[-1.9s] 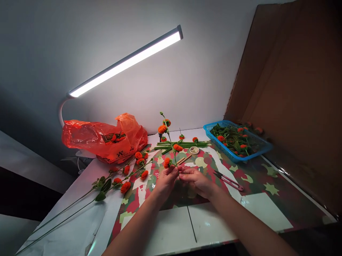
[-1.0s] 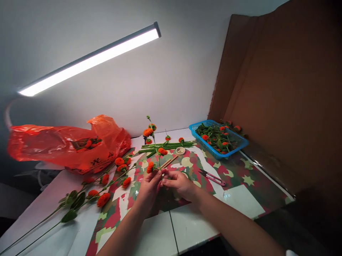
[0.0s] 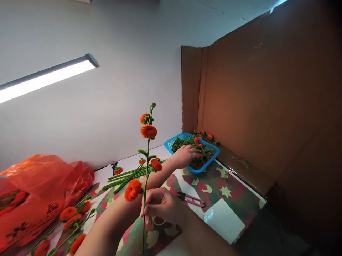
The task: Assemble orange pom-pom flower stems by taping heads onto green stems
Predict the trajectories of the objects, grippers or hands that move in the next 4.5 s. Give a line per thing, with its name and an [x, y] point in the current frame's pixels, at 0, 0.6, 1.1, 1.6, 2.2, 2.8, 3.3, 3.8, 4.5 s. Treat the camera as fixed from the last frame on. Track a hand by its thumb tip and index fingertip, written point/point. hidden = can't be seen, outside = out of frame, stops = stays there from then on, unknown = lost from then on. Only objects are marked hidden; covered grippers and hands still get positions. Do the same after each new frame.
orange pom-pom flower stem: [146, 183] [155, 177] [157, 174] [153, 188] [132, 205] [133, 205] stops
green artificial leaf: hidden hidden [190, 129] [171, 152] [122, 210] [118, 216] [123, 215] [122, 211] [115, 213]
green floral tape roll: [158, 218] [166, 213] [172, 211] [159, 219] [140, 248] stops
left hand: [192, 159]/[200, 160] [191, 147]/[192, 144] [194, 136]/[190, 134] unknown
right hand: [143, 211]/[144, 214] [154, 196]/[151, 201] [157, 196]/[156, 198] [151, 199]/[153, 202] [125, 219]/[133, 222] [128, 218]/[134, 221] [130, 216]/[134, 218] [130, 214]/[134, 219] [132, 213]/[133, 218]

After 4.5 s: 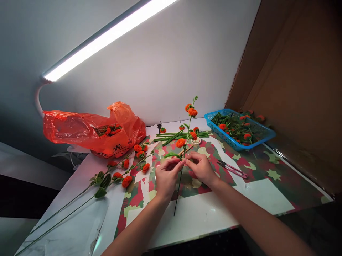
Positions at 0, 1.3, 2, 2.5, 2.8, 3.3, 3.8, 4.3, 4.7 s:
orange pom-pom flower stem: [184, 153] [184, 154] [184, 153] [186, 155] [193, 157] [187, 151] [186, 153] [187, 149] [188, 153]
green artificial leaf: [171, 155] [175, 153] [177, 150] [180, 152] [190, 158] [194, 153] [190, 151] [188, 149] [184, 150]
left hand: [184, 162]/[180, 160] [186, 166]/[186, 165] [184, 163]/[182, 162] [184, 164]/[182, 167] [186, 170]/[182, 173] [186, 165]/[185, 172] [186, 166]/[185, 174] [184, 162]/[185, 164] [183, 166]/[183, 169]
right hand: [184, 159]/[183, 163] [184, 159]/[182, 164] [184, 160]/[182, 166] [183, 162]/[183, 167] [187, 170]/[186, 171] [184, 162]/[185, 164] [185, 163]/[185, 166] [183, 158]/[183, 160] [185, 165]/[183, 167]

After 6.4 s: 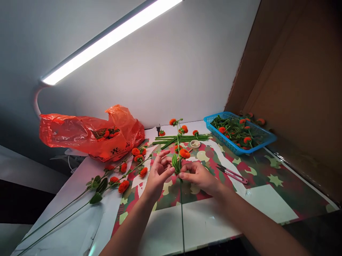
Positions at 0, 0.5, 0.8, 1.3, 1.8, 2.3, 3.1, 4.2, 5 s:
orange pom-pom flower stem: [179, 162] [178, 162] [179, 163] [177, 163] [178, 165] [178, 167] [189, 153] [188, 151] [185, 159]
green artificial leaf: [176, 162] [177, 168] [178, 165] [171, 165] hidden hidden [185, 152] [189, 151] hidden
left hand: [176, 167]/[171, 153] [177, 164]/[173, 161] [175, 166]/[175, 160] [178, 165]/[174, 169] [173, 173]/[179, 170] [177, 175]/[180, 176] [191, 170]/[188, 172] [185, 167]/[185, 175] [179, 166]/[186, 162]
right hand: [178, 176]/[183, 180] [179, 175]/[181, 178] [178, 176]/[183, 179] [177, 176]/[180, 178] [182, 178]/[187, 181] [182, 177]/[184, 179] [187, 161]/[188, 166] [186, 164]/[186, 167] [184, 168]/[188, 174]

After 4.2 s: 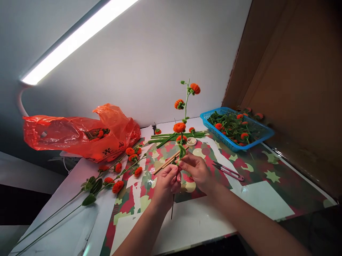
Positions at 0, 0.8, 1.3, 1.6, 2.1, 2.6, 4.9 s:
orange pom-pom flower stem: [181, 149] [178, 158] [177, 159] [179, 159] [177, 160] [184, 159] hidden
green artificial leaf: [182, 150] hidden hidden [171, 161] [173, 157] [175, 154] hidden
left hand: [177, 167]/[179, 174] [172, 165]/[179, 161] [173, 166]/[174, 171] [171, 161]/[171, 149] [174, 168]/[177, 163] [175, 173]/[173, 168] [242, 112]/[241, 111]
right hand: [179, 163]/[179, 166] [176, 167]/[181, 174] [177, 170]/[181, 175] [178, 168]/[185, 174] [179, 172]/[188, 177] [182, 161]/[188, 168] unknown

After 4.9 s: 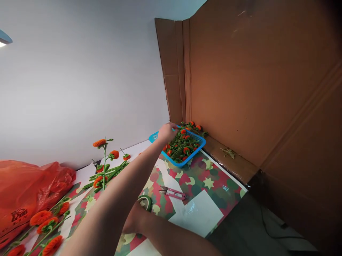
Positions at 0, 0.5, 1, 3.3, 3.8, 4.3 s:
orange pom-pom flower stem: hidden [105, 209] [101, 199] [94, 192] [94, 202] hidden
green artificial leaf: [176, 129] [132, 162] [144, 171] hidden hidden hidden
left hand: [178, 132]/[179, 130] [133, 165]/[134, 166] [147, 173]/[150, 173] [167, 127]/[167, 129] [195, 144]/[197, 140] [182, 146]/[185, 141]

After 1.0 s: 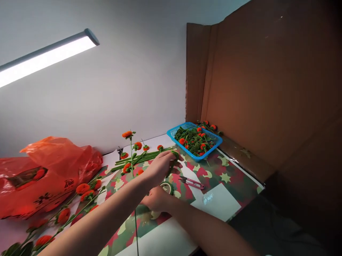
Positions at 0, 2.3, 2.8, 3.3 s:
orange pom-pom flower stem: [133, 178] [126, 172] [126, 180] hidden
left hand: [177, 158]/[180, 159] [185, 123]/[184, 125] [211, 141]/[213, 137] [200, 141]/[203, 137]
right hand: [133, 204]/[132, 186] [133, 208]/[123, 199] [137, 216]/[128, 208] unknown

